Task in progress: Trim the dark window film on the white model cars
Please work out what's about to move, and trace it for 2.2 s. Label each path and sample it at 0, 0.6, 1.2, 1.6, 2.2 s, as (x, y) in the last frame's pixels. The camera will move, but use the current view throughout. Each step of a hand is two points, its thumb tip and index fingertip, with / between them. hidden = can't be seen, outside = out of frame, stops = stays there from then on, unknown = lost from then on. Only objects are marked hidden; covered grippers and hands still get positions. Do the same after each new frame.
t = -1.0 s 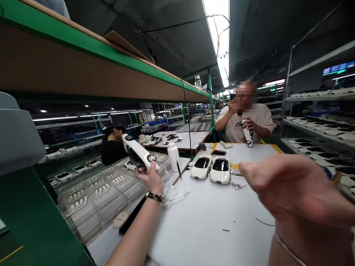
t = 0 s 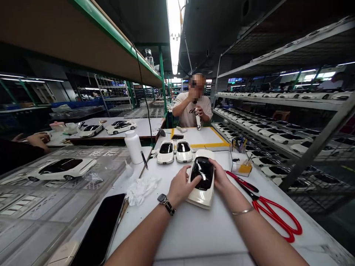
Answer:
white model car with dark windows: (201, 182) (198, 198) (199, 194) stops
left hand: (199, 176)/(191, 168) (184, 176)/(181, 178) (187, 177)/(188, 175) (186, 174)/(186, 176) (183, 174)/(186, 176)
right hand: (207, 159)/(201, 161) (204, 174)/(201, 173) (205, 173)/(204, 175) stops

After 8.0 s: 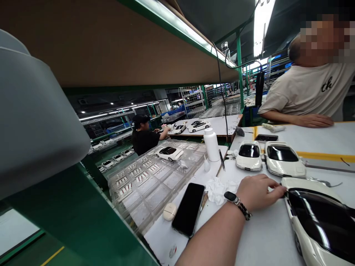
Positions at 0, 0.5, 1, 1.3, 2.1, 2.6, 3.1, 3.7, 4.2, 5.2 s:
white model car with dark windows: (322, 225) (323, 226) (328, 233) (322, 224) (337, 232) (335, 233) (333, 237) (323, 217) (326, 219) (283, 215)
left hand: (287, 190)/(281, 192) (290, 192)/(283, 194) (288, 188)/(283, 191) (278, 177)/(276, 177) (281, 183)/(278, 185) (286, 183)/(278, 179) outside/(310, 180) (316, 217)/(310, 190) (340, 224)/(320, 191) (286, 222)/(278, 193)

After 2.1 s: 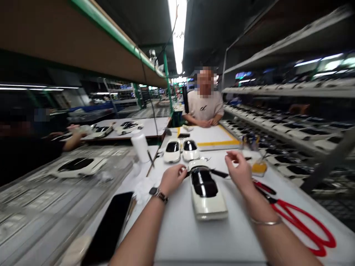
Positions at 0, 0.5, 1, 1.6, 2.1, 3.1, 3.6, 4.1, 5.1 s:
white model car with dark windows: (206, 191) (206, 192) (206, 194) (201, 185) (202, 186) (188, 193) (194, 189) (198, 186) (200, 190)
black tweezers: (151, 159) (151, 159) (151, 159) (151, 159) (151, 159) (151, 159) (163, 131) (224, 180) (220, 183)
left hand: (186, 171)/(186, 173) (188, 171)/(186, 169) (215, 174)/(199, 164) (200, 186)/(198, 171) (206, 185)/(201, 170) (188, 198)/(186, 179) (193, 200)/(186, 175) (196, 204)/(188, 172) (194, 203)/(191, 170)
right hand: (226, 159)/(227, 155) (211, 174)/(212, 178) (231, 159)/(229, 163) (232, 157)/(230, 161) (251, 166)/(250, 167) (144, 167)/(150, 163) (157, 136)/(160, 138) (219, 182)/(217, 181) (216, 184)/(219, 185)

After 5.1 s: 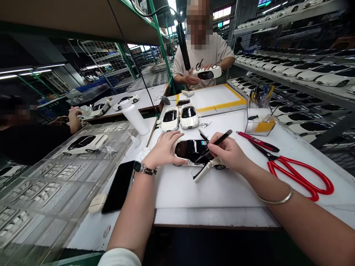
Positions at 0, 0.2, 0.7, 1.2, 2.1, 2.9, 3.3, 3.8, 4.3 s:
black tweezers: (214, 145) (215, 144) (218, 141) (222, 111) (218, 118) (223, 118) stops
thin black film strip: hidden hidden (191, 161) (188, 154) (184, 153) (183, 153) stops
left hand: (187, 165)/(185, 136) (186, 160)/(184, 146) (190, 157)/(190, 159) (186, 155)/(188, 156) (181, 153)/(183, 154) (179, 152)/(181, 152) stops
right hand: (208, 146)/(212, 147) (209, 144)/(213, 143) (218, 135)/(221, 134) (212, 112)/(220, 111) (210, 118)/(216, 118) (217, 119)/(221, 119) (217, 120)/(221, 119) (216, 123)/(219, 122) (218, 120)/(220, 121)

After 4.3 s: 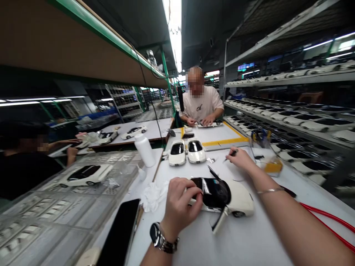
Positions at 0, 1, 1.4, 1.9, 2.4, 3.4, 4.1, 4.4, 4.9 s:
black tweezers: (231, 155) (233, 159) (241, 180) (238, 183) (236, 183) (238, 183) (239, 182) (241, 180) (245, 177)
thin black film strip: (202, 192) (212, 202) (213, 203) (207, 190) (205, 190) (204, 190) (205, 188) (206, 186) (207, 193)
left hand: (198, 192)/(203, 193) (210, 204)/(212, 205) (214, 204)/(215, 206) (209, 196)/(208, 199) (206, 194)/(204, 195) (205, 194)/(205, 196) (205, 194)/(204, 188) (208, 196)/(206, 185) (207, 200)/(207, 197)
right hand: (229, 156)/(231, 157) (224, 158)/(231, 161) (232, 180)/(239, 184) (231, 182)/(241, 188) (231, 182)/(240, 187) (232, 184)/(239, 186) (233, 185)/(238, 186) (234, 182)/(240, 183) (235, 178)/(242, 180)

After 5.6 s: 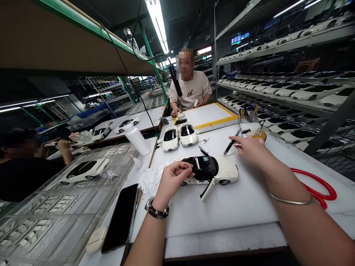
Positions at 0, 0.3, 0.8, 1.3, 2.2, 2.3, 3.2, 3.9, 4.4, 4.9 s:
red-handled scissors: (304, 181) (304, 181) (304, 181) (276, 182) (219, 185) (217, 187) (214, 187) (289, 175) (274, 170) (294, 174)
thin black film strip: (187, 168) (188, 167) (190, 167) (188, 166) (187, 164) (187, 165) (187, 164) hidden hidden (170, 164)
left hand: (193, 168)/(192, 168) (193, 168)/(191, 170) (194, 168)/(192, 170) (194, 168)/(191, 170) (189, 165)/(189, 166) (189, 164)/(189, 166) (190, 165)/(189, 166) (172, 159)/(191, 171) (166, 157)/(186, 171) (173, 159)/(187, 173)
right hand: (241, 148)/(230, 140) (238, 148)/(228, 144) (230, 145)/(227, 137) unknown

